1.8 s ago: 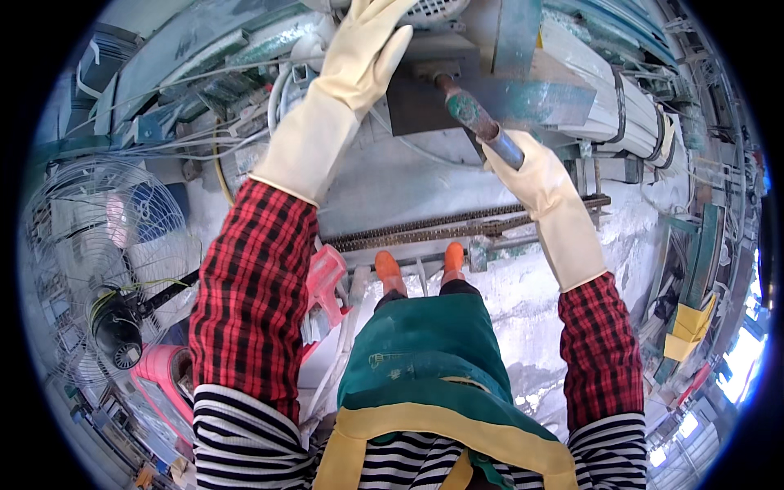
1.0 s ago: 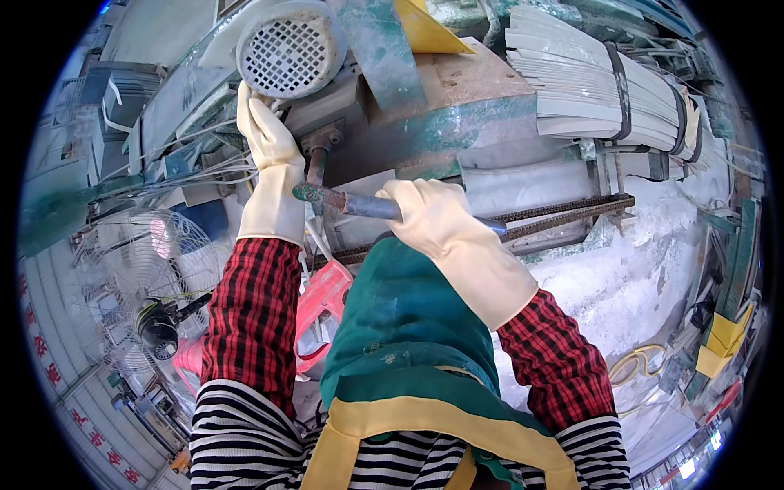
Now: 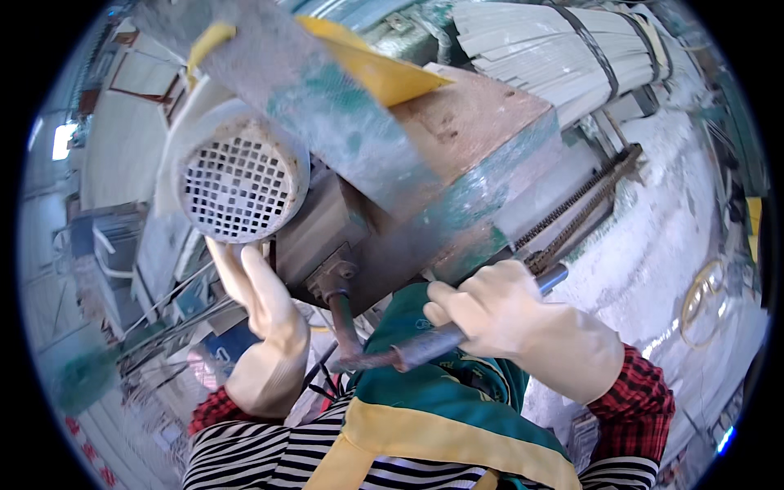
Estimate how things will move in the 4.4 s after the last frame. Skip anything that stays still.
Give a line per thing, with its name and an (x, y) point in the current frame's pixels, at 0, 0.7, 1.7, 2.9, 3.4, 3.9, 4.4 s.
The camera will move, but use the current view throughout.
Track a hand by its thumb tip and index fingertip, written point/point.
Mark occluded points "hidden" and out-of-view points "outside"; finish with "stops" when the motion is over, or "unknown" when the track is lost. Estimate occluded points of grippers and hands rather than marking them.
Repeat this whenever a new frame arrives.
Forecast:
gray metal pipe: (480, 321) (515, 334) (513, 333) (513, 343) (517, 340) (517, 340) (508, 332)
rusty green crank handle: (353, 363) (518, 370) (500, 349) hidden (495, 362) (494, 364) (473, 362)
left hand: (243, 248)/(223, 217) (194, 208)/(196, 189) (147, 200)/(150, 180) (279, 89)/(289, 87) (268, 99)/(282, 104) unknown
right hand: (449, 313)/(447, 292) (492, 304)/(483, 290) (492, 312)/(489, 297) (498, 302)/(491, 302) (493, 302)/(495, 300) (497, 302)/(491, 304) (484, 317)/(481, 310)

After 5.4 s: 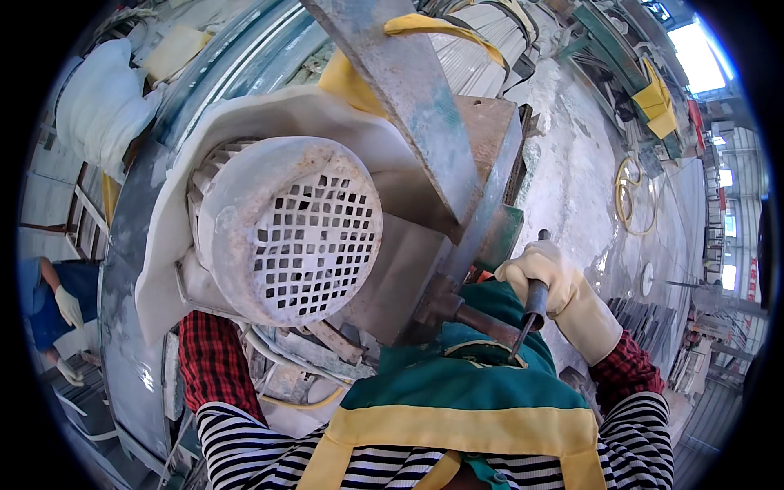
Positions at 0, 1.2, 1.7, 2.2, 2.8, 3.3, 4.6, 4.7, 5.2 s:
gray metal pipe: (538, 284) (522, 344) (527, 342) (525, 337) (527, 345) (524, 344) (426, 414) (427, 415) (444, 418)
rusty green crank handle: (519, 342) (522, 333) (541, 330) (541, 321) (549, 335) (548, 326) (384, 433) (382, 437) (413, 437)
right hand: (513, 277)/(510, 277) (482, 338)/(481, 335) (493, 330)/(486, 335) (493, 325)/(486, 334) (487, 332)/(481, 332) (486, 332)/(479, 333) (449, 414)/(425, 394) (450, 416)/(427, 394) (459, 411)/(444, 389)

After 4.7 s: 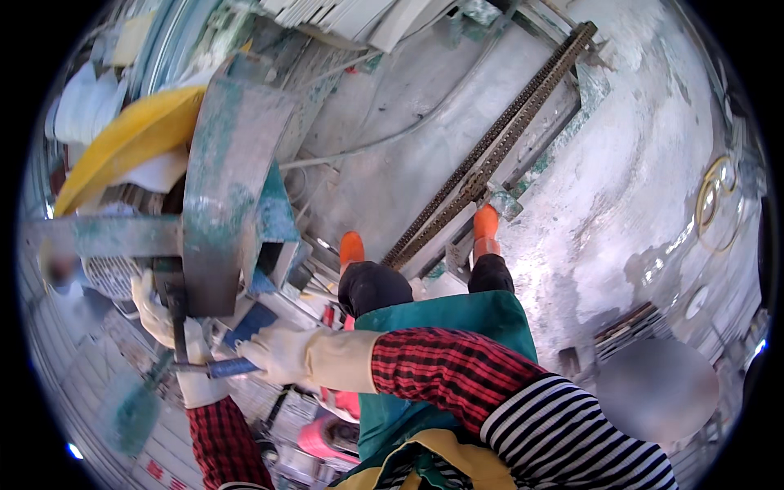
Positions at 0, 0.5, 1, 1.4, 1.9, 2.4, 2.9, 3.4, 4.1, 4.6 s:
gray metal pipe: (235, 366) (225, 377) (267, 351) (298, 329) (286, 337) (299, 307) (274, 324) (272, 318) (238, 320) (236, 334)
rusty green crank handle: (184, 366) (171, 376) (206, 345) (229, 266) (226, 269) (232, 233) (224, 253) (219, 248) (210, 260) (201, 277)
left hand: (161, 292)/(144, 276) (149, 297)/(138, 276) (159, 287)/(150, 265) (221, 367)/(217, 341) (330, 357)/(316, 348) (319, 334)/(313, 332) (279, 359)/(283, 373) (279, 359)/(277, 369) (234, 365)/(229, 367) (233, 379)/(226, 379)
right hand: (257, 376)/(250, 351) (255, 378)/(250, 356) (272, 365)/(283, 359) (285, 348)/(299, 361) (271, 347)/(282, 359) (279, 347)/(278, 332) (260, 344)/(262, 330) (298, 316)/(300, 291) (555, 245)/(558, 234) (567, 267)/(570, 256)

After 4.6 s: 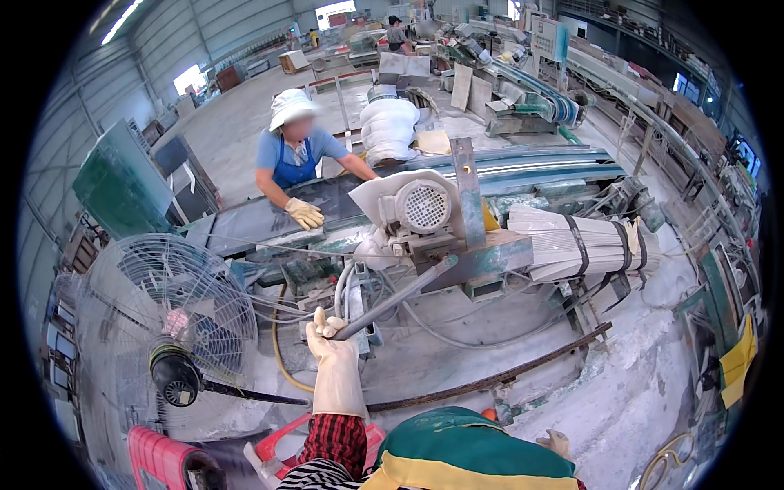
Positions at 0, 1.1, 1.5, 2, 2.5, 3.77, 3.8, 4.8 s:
gray metal pipe: (388, 303) (373, 283) (372, 282) (371, 283) (370, 275) (438, 416) (454, 418) outside
left hand: (310, 321)/(316, 313) (285, 277)/(295, 273) (283, 277)/(292, 270) (286, 275)/(294, 270) (291, 256)/(296, 250) (449, 360)/(449, 366) (468, 365)/(466, 371) (524, 465)/(522, 460)
right hand: (550, 429)/(550, 430) (546, 423)/(544, 424) (532, 424)/(530, 424) (534, 432)/(532, 433) (507, 415)/(505, 412) outside outside outside

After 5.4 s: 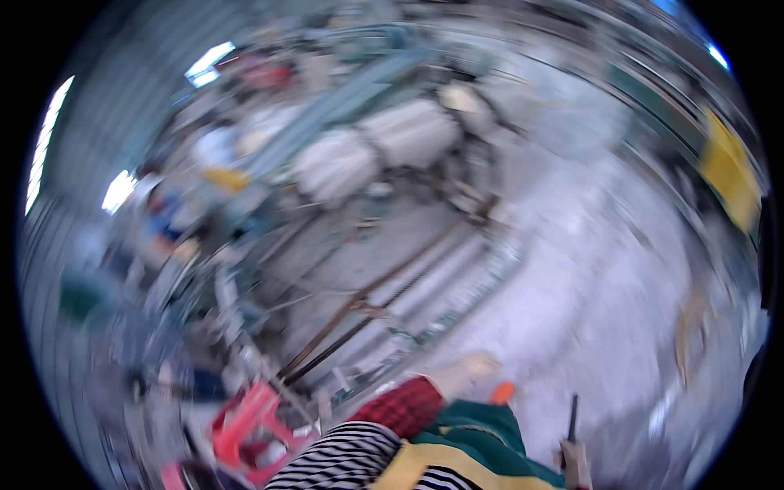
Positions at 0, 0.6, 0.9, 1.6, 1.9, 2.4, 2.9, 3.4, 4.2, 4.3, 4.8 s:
gray metal pipe: (572, 431) (477, 290) (338, 275) (191, 299) (193, 287) (185, 264) (187, 270) (186, 270) (180, 222) (182, 221) (193, 215)
rusty green crank handle: hidden hidden hidden (195, 237) (195, 237) (197, 236) (196, 238) (196, 239) (208, 250) stops
left hand: (490, 374)/(493, 368) (444, 321)/(457, 320) (312, 297)/(317, 294) (164, 343)/(162, 331) (162, 330)/(162, 318) (142, 281)/(146, 278) (143, 283)/(146, 286) (144, 284)/(145, 286) (146, 175)/(153, 175) (152, 167)/(159, 167) (159, 162)/(160, 171)
right hand: (563, 438)/(559, 446) (464, 288)/(461, 282) (322, 253)/(323, 252) (234, 198)/(232, 192) (244, 197)/(251, 196) stops

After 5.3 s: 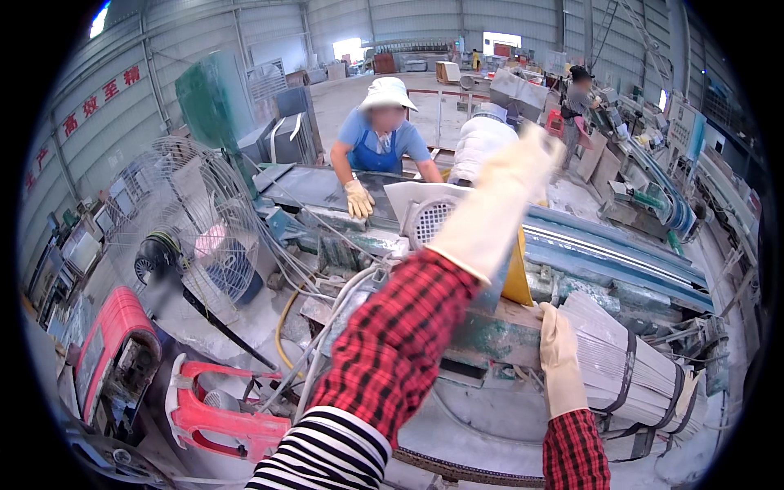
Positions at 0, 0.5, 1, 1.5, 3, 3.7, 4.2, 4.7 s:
gray metal pipe: (470, 270) (503, 302) (483, 333) (461, 350) (392, 361) (368, 349) (348, 313) (344, 284)
rusty green crank handle: (401, 284) (403, 272) (414, 258) (457, 259) (457, 274) (441, 294) (433, 308) (421, 305)
left hand: (549, 152)/(530, 151) (611, 329)/(588, 323) (561, 404)/(545, 402) (483, 441)/(484, 438) (322, 409)/(347, 396) (282, 359)/(289, 356) (261, 281)/(266, 270) (261, 220)/(273, 212)
right hand: (546, 315)/(541, 307) (558, 326)/(562, 309) (553, 454)/(545, 446) (506, 412)/(504, 396) (358, 397)/(379, 380) (560, 303)/(556, 307) (562, 312)/(560, 314) (562, 316)/(560, 317)

